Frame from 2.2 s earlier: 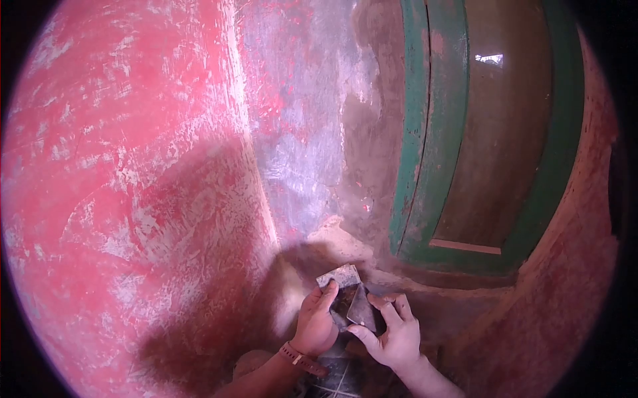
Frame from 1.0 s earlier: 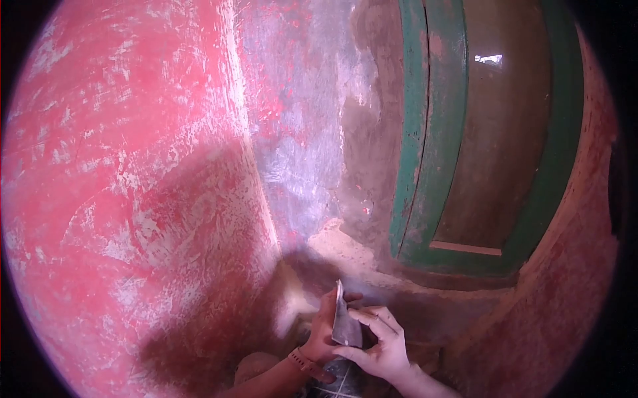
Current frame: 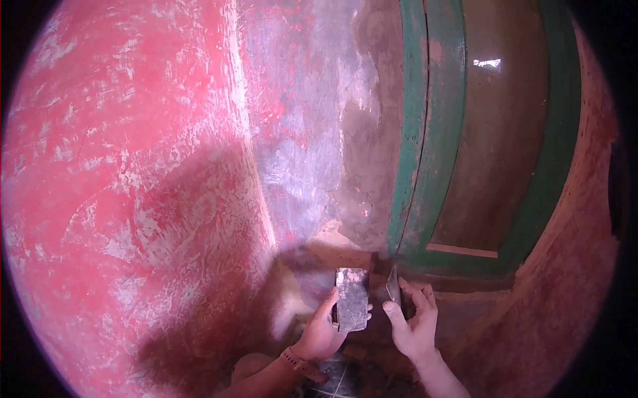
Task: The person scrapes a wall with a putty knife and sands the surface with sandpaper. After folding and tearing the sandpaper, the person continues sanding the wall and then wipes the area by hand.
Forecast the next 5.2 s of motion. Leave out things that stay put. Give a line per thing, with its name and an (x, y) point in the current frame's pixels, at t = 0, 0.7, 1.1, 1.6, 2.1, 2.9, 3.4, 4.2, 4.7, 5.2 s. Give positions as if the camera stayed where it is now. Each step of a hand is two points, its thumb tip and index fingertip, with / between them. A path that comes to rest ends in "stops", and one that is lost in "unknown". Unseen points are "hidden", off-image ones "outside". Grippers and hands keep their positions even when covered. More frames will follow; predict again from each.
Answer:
worn dark sandpaper sheet: (352, 298) (362, 297) (362, 299) (364, 297) (380, 317) (366, 310) (377, 291) (390, 296) (379, 298) (371, 300)
putty knife with wooden handle: (394, 294) (403, 298) (403, 295) (405, 296) (408, 304) (394, 310) (438, 298) (420, 303) (414, 304) (420, 301)
left hand: (336, 290)/(358, 285) (348, 295)/(357, 291) (347, 297)/(358, 296) (363, 310)/(369, 301) (384, 335)/(385, 299) (360, 308)/(365, 309) (318, 283)/(330, 288) (377, 332)/(386, 319) (368, 315)/(362, 294) (357, 304)/(355, 296)
right hand: (377, 308)/(400, 282) (388, 304)/(401, 284) (390, 303)/(409, 279) (392, 303)/(407, 285) (401, 295)/(397, 294) (367, 323)/(381, 294) (428, 295)/(430, 287) (408, 297)/(405, 286) (393, 308)/(396, 296) (410, 295)/(411, 290)

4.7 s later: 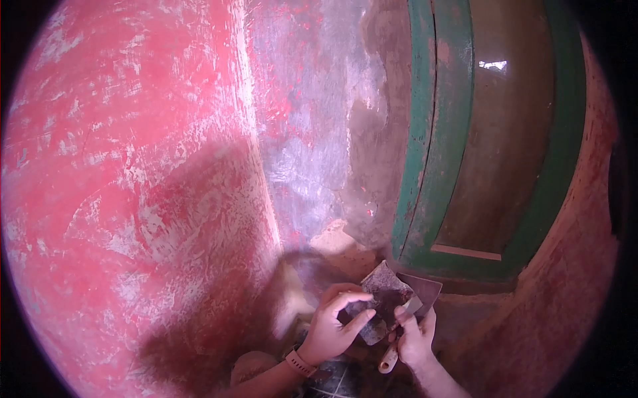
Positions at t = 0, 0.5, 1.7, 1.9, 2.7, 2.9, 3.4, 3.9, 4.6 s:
worn dark sandpaper sheet: (383, 298) (375, 300) (347, 292) (362, 294) (358, 293) (355, 295) (368, 317) (357, 315) (356, 314)
putty knife with wooden handle: (418, 305) (424, 302) (400, 315) (414, 308) (414, 306) (402, 305) (391, 306) (392, 304) (376, 312)
left hand: (371, 315)/(366, 294) (361, 304)/(359, 296) (346, 304)/(328, 266) (352, 303)/(334, 268) (343, 294)/(344, 289) (345, 293)/(349, 285) (339, 295)/(369, 286) (353, 307)/(366, 287) (354, 305)/(363, 286)
right hand: (396, 309)/(399, 297) (413, 296)/(415, 291) (376, 322)/(387, 297) (387, 312)/(398, 298) (402, 306)/(404, 298) (392, 309)/(391, 296) (391, 315)/(391, 302) (388, 309)/(391, 293) (363, 329)/(379, 294)

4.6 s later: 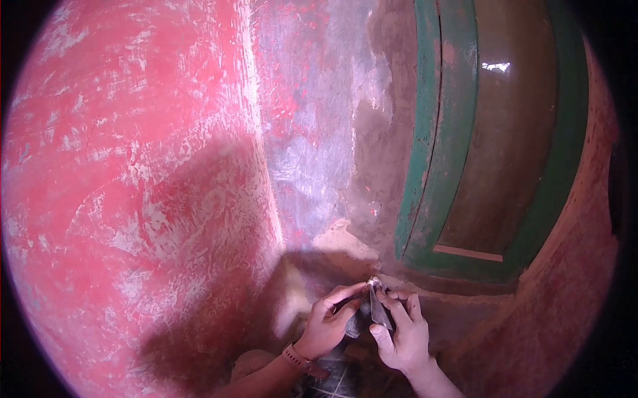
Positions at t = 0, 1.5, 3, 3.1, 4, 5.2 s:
worn dark sandpaper sheet: (359, 313) (376, 310) (385, 307) (382, 311) (424, 272) (382, 196)
putty knife with wooden handle: (379, 311) (402, 312) (405, 301) (401, 303) hidden (359, 331)
left hand: (357, 304)/(365, 286) (366, 310)/(367, 287) (377, 325)/(376, 309) (377, 326)/(375, 310) (342, 356)/(338, 342) (347, 346)/(340, 338)
right hand: (366, 328)/(382, 293) (384, 307)/(385, 296) (393, 315)/(401, 289) (395, 317)/(398, 302) (422, 281)/(431, 283) (355, 212)/(395, 183)

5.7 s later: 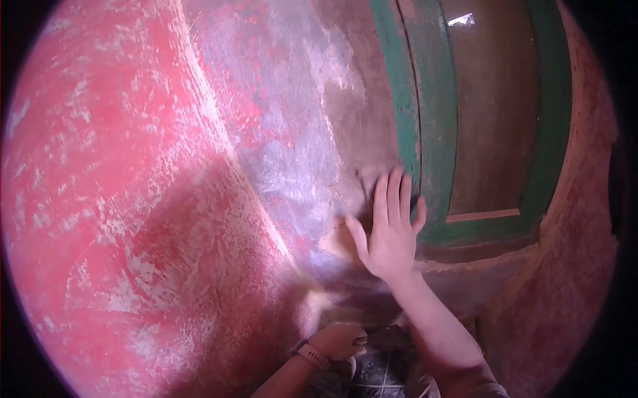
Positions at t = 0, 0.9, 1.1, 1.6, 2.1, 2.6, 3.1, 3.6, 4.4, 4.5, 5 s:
worn dark sandpaper sheet: (377, 189) (389, 204) (389, 227) (382, 225) (379, 213) (383, 202) (385, 222) (380, 229) (384, 226) (381, 204) (381, 205)
putty knife with wooden handle: (364, 340) (366, 303) (355, 301) (356, 309) (361, 310) (361, 313) (368, 317) (368, 318) (361, 320) (361, 320) (368, 321)
left hand: (365, 350)/(357, 343) (357, 321)/(344, 316) (348, 319)/(334, 317) (354, 321)/(342, 319) (358, 324)/(347, 321) (359, 328)/(345, 326) (364, 330)/(352, 328) (367, 331)/(354, 326) (358, 331)/(346, 327) (358, 332)/(346, 329) (365, 333)/(353, 331)
right hand: (353, 220)/(386, 177) (371, 244)/(397, 198) (369, 267)/(395, 224) (362, 265)/(387, 225) (358, 255)/(384, 205) (368, 247)/(390, 200) (368, 263)/(390, 220) (365, 269)/(384, 228) (362, 264)/(385, 223) (363, 248)/(388, 201) (368, 252)/(388, 207)

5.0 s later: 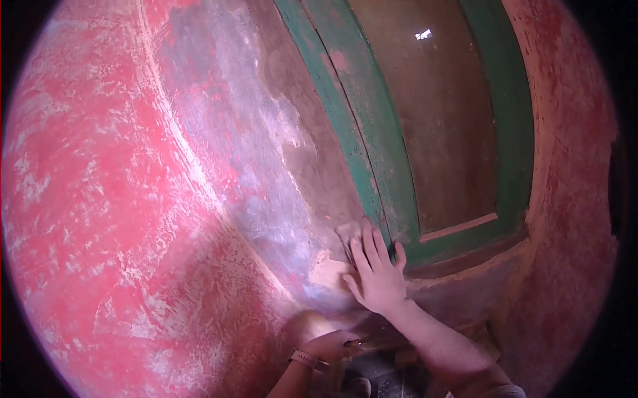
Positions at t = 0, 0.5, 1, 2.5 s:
worn dark sandpaper sheet: (354, 237) (365, 261) (367, 258) (346, 269)
right hand: (349, 280)/(359, 238) (356, 301)/(363, 264) (345, 300)/(364, 258) (348, 306)/(347, 272)

